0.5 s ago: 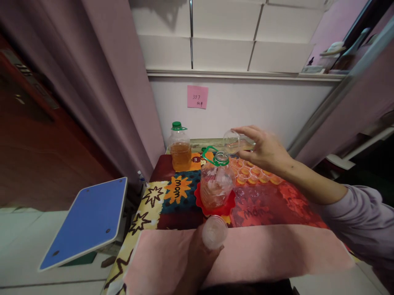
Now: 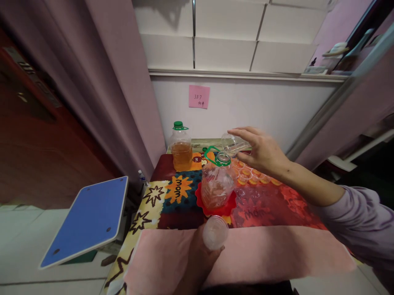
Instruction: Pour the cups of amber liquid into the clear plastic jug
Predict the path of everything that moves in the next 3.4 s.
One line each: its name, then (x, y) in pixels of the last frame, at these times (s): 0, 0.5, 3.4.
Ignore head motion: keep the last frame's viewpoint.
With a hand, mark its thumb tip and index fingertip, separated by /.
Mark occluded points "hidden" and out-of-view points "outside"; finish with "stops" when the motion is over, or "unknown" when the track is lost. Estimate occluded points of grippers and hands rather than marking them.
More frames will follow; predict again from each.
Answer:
stack of clear plastic cups: (215, 233) hidden (207, 233)
right hand: (237, 151)/(226, 133) (238, 152)/(235, 130) (281, 172)/(275, 160)

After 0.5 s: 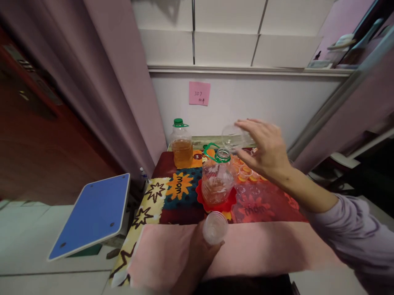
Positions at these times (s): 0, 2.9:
right hand: (238, 148)/(235, 127) (281, 168)/(275, 157)

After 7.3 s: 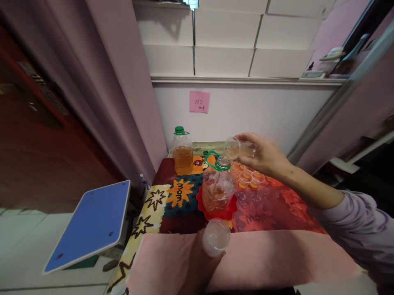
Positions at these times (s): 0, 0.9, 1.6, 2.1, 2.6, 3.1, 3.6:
clear plastic cup: (238, 149) (235, 150) (233, 219) hidden hidden hidden hidden
clear plastic cup: hidden hidden (260, 178) (260, 178) (261, 178) (262, 170) (257, 167)
right hand: (239, 156)/(233, 140) (238, 156)/(224, 143) (230, 236)/(233, 201) (261, 188)/(267, 178) (254, 178)/(261, 176) (258, 178)/(256, 166) (257, 171)/(250, 164)

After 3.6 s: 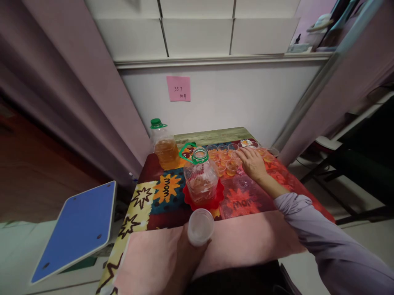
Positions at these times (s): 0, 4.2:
clear plastic cup: (243, 155) (211, 141)
right hand: (243, 159)/(236, 152) (214, 148)/(199, 130)

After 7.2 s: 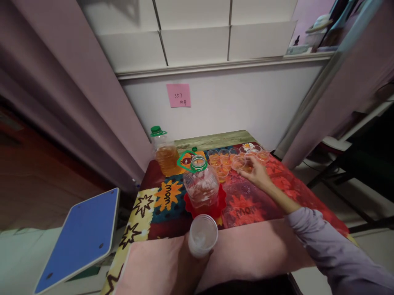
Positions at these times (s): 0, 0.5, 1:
clear plastic cup: (241, 163) (229, 166) (225, 163)
right hand: (236, 171)/(241, 160) (232, 172)/(229, 159) (229, 165)/(222, 159)

